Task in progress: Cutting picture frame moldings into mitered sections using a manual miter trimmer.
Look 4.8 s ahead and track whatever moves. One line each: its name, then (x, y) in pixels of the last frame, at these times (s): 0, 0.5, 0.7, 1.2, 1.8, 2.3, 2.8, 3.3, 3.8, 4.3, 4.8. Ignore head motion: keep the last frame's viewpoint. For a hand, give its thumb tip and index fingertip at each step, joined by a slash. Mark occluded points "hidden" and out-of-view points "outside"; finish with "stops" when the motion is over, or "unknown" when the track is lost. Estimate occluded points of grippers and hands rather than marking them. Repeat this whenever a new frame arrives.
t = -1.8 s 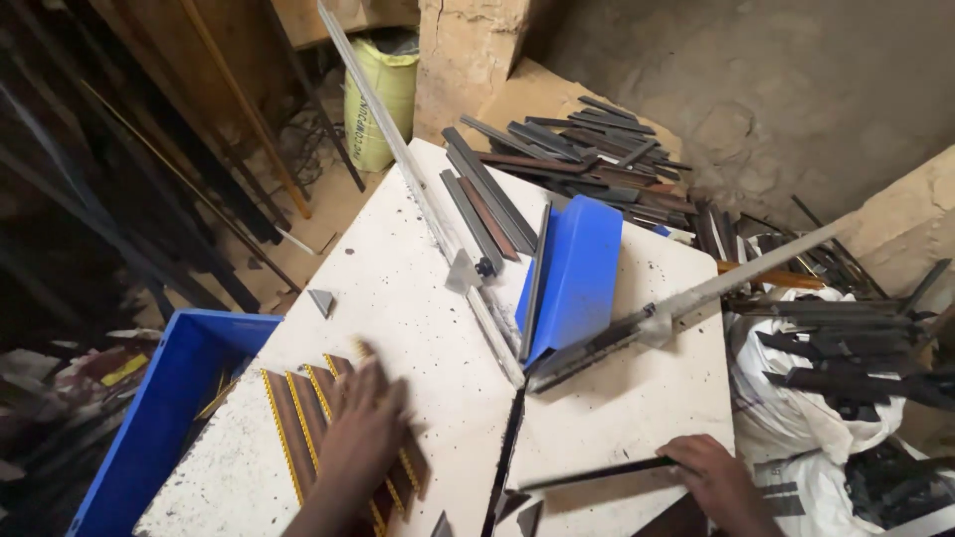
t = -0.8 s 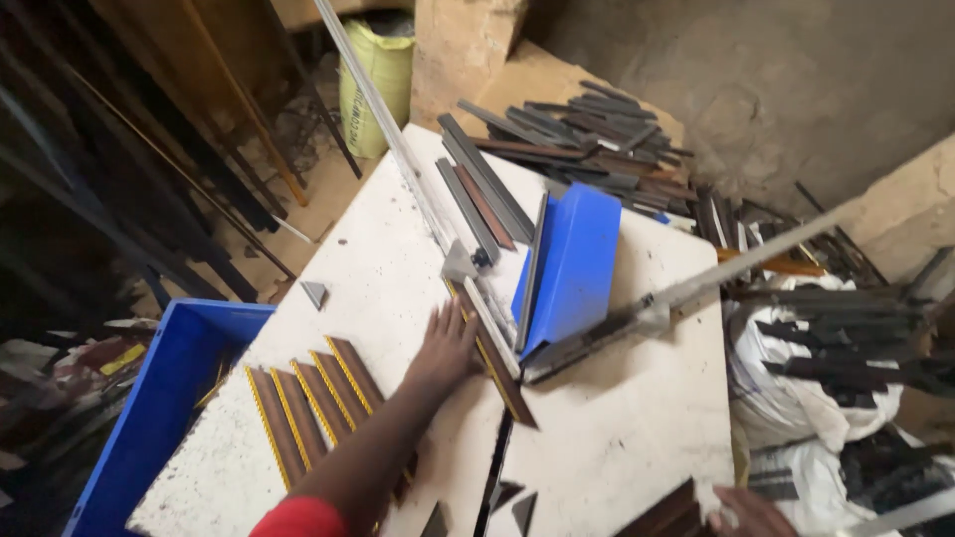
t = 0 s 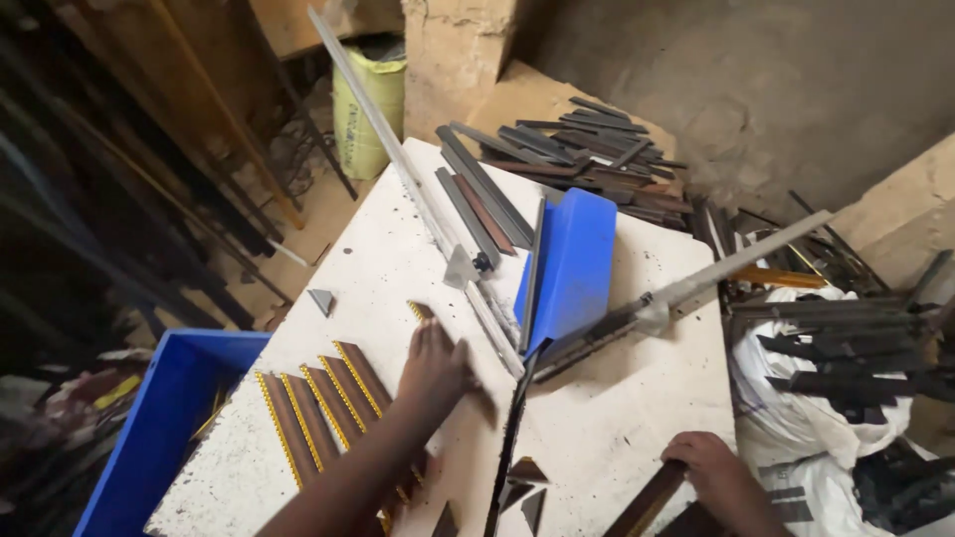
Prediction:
brown gold-edged molding strip: (455, 365) (341, 447) stops
brown gold-edged molding strip: (648, 503) (474, 387) (488, 371) (492, 356) (479, 355) (398, 457) (358, 434) stops
brown gold-edged molding strip: hidden hidden hidden hidden outside (577, 442) (485, 377) (482, 362) (476, 351) (391, 429) (377, 418)
brown gold-edged molding strip: hidden hidden hidden hidden hidden hidden hidden hidden outside (563, 434) (484, 374)
left hand: (481, 383)/(457, 344) (497, 420)/(475, 381) (495, 401)/(485, 364) (481, 373)/(471, 319) (481, 366)/(466, 307) (415, 437)/(403, 408) (480, 370)/(477, 340) (478, 369)/(469, 312) (481, 364)/(471, 306) (436, 438)/(418, 407) (478, 378)/(478, 342)
right hand: (694, 468)/(670, 452) (576, 455)/(576, 429) (640, 479)/(640, 453) (703, 516)/(712, 493) (693, 515)/(660, 479) (648, 491)/(642, 461) (655, 500)/(666, 467) (714, 525)/(729, 491) (712, 532)/(679, 490) (621, 483)/(621, 449) (666, 504)/(671, 478)

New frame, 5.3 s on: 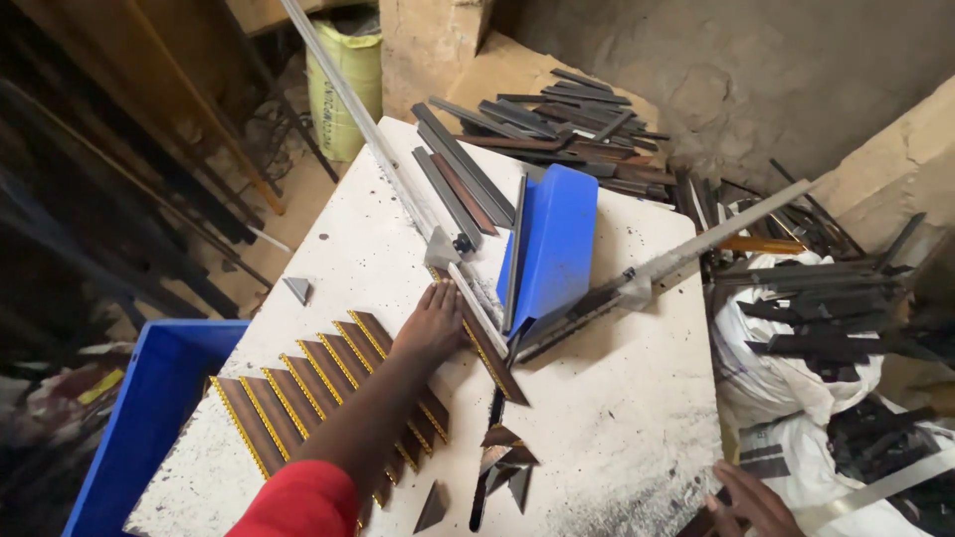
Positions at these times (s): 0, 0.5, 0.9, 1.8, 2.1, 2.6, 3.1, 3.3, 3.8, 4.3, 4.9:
brown gold-edged molding strip: (479, 336) (465, 326) (403, 386) (365, 361) stops
brown gold-edged molding strip: hidden (670, 518) (591, 405) (475, 338) (470, 326) (446, 343) (360, 354) stops
brown gold-edged molding strip: hidden hidden hidden hidden hidden (713, 525) (487, 385) (478, 367) (476, 339) (472, 349) (468, 339)
left hand: (472, 345)/(457, 287) (476, 347)/(455, 285) (427, 388)/(410, 354) (479, 356)/(461, 292) (473, 345)/(454, 288) (459, 351)/(452, 315) (473, 393)/(459, 363) (467, 376)/(456, 343) (459, 335)/(458, 293) (462, 345)/(449, 297) (474, 352)/(458, 297)
right hand: (712, 500)/(717, 472) (707, 501)/(685, 468) (651, 449)/(649, 425) (713, 505)/(717, 476) (726, 499)/(731, 472) (740, 523)/(714, 493) (550, 429)/(555, 400) (577, 443)/(579, 418) (686, 488)/(688, 467) (718, 512)/(710, 484) (692, 514)/(690, 489)

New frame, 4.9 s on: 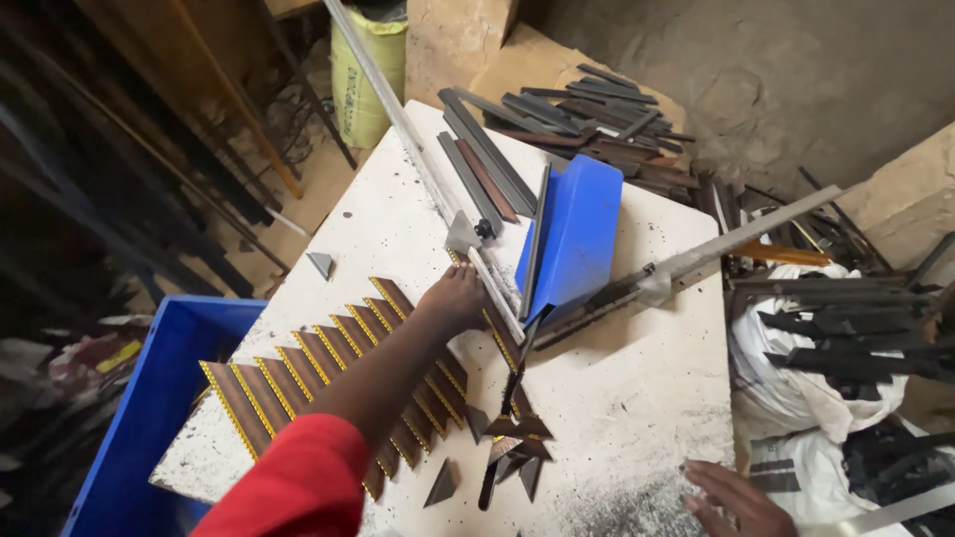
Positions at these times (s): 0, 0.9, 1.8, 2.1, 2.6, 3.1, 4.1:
bunch of brown gold-edged moldings: (310, 385) (310, 385) (310, 385) (310, 385) (285, 383) (190, 442) (202, 454)
brown gold-edged molding strip: (486, 313) (416, 326) (416, 326) hidden hidden hidden hidden
pile of triangular molding offcuts: (515, 440) (489, 424) hidden hidden hidden hidden hidden
left hand: (487, 328)/(475, 274) outside (406, 502)/(405, 471) (522, 505)/(516, 466) (231, 389)/(201, 385) (265, 406)/(270, 395) (287, 444)/(265, 394)
right hand: (689, 497)/(689, 474) (474, 469)/(476, 428) (600, 359)/(598, 352) (556, 434)/(538, 429) (415, 312)/(432, 290) (293, 384)/(291, 410) (346, 404)/(337, 395)

